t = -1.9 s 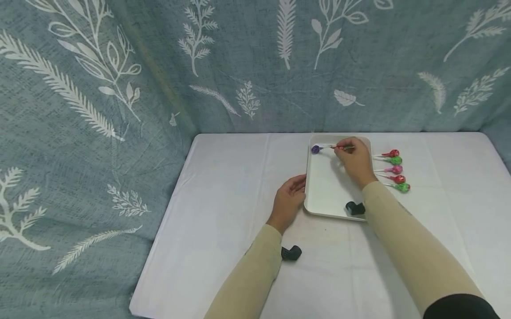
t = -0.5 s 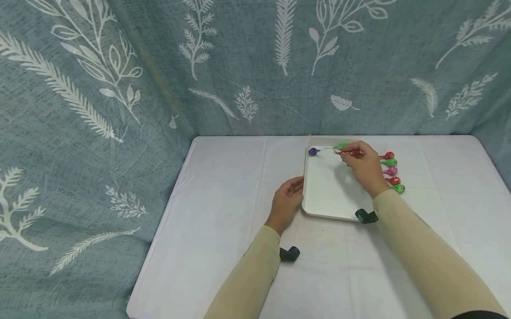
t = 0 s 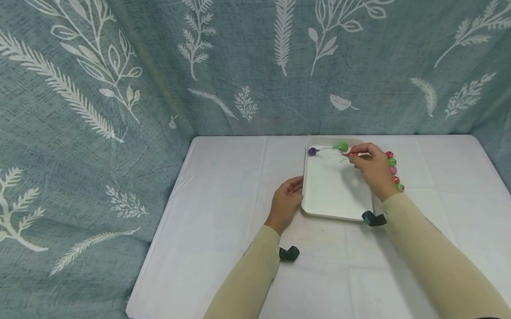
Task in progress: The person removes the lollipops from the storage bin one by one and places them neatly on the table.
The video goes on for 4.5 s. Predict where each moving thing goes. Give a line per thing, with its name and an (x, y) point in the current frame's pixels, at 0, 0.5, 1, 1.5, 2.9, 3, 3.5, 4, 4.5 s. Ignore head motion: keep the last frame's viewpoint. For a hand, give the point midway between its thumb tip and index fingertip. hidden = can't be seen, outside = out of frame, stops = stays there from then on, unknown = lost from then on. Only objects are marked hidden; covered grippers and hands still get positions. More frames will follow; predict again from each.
red lollipop: (350, 154) (360, 162) (373, 167) (384, 172) (404, 189) (404, 190) (401, 196) stops
right hand: (337, 153) (347, 160) (359, 165) (372, 170) (388, 188) (388, 188) (388, 193) stops

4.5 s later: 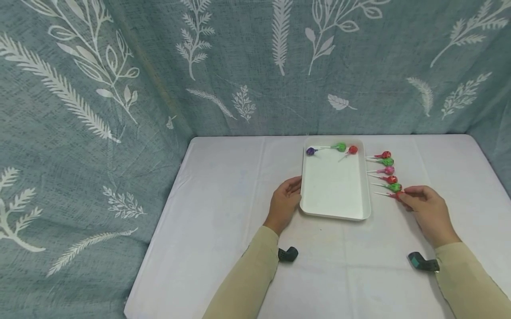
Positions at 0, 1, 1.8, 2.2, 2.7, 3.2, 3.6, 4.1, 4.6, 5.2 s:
right hand: (387, 190) (389, 190) (389, 180) (382, 172) (361, 166) (337, 168) (323, 166) (306, 158) (298, 152) (296, 153)

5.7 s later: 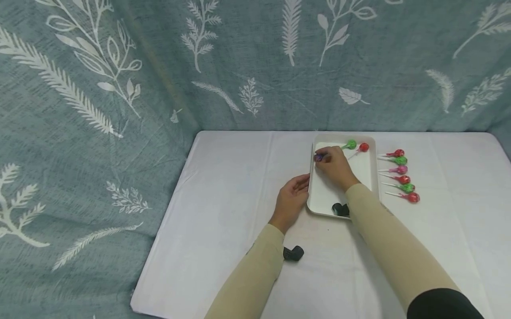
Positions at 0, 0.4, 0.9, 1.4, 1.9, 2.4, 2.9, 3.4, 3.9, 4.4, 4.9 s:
purple lollipop: (319, 158) (319, 161) (320, 160) (325, 152) (330, 152) (335, 153) (340, 154) (350, 156) (359, 162) (368, 170) (378, 179)
right hand: (306, 158) (305, 162) (305, 160) (311, 153) (318, 147) (324, 150) (331, 149) (342, 151) (347, 158) (357, 166) (365, 176)

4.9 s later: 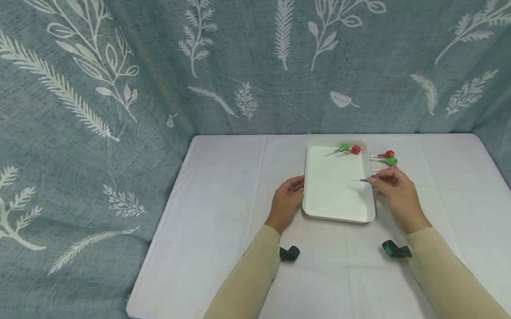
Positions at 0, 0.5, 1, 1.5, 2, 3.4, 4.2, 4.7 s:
purple lollipop: (370, 179) (394, 179) (409, 184) (413, 194) (413, 200) (408, 204) stops
right hand: (358, 176) (382, 177) (392, 182) (395, 192) (397, 197) stops

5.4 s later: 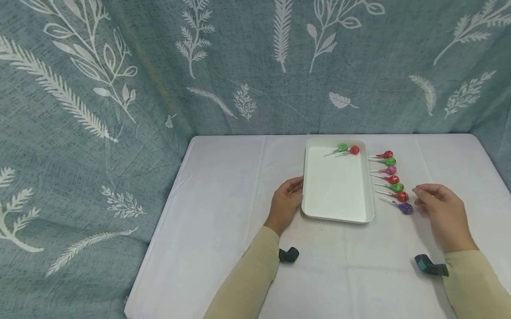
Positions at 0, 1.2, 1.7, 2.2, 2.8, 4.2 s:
right hand: (398, 188) (365, 167) (343, 164) (327, 160) (317, 153) (329, 152)

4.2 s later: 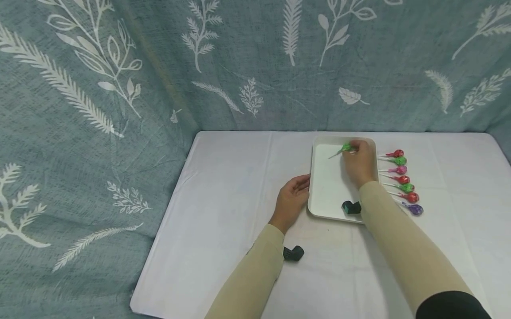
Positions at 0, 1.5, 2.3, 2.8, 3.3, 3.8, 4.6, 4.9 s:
green lollipop: (345, 148) (343, 155) (343, 155) (341, 158) (341, 163) (358, 169) (385, 179) (399, 185)
right hand: (336, 147) (328, 154) (327, 152) (327, 155) (327, 160) (339, 166) (369, 175) (382, 181)

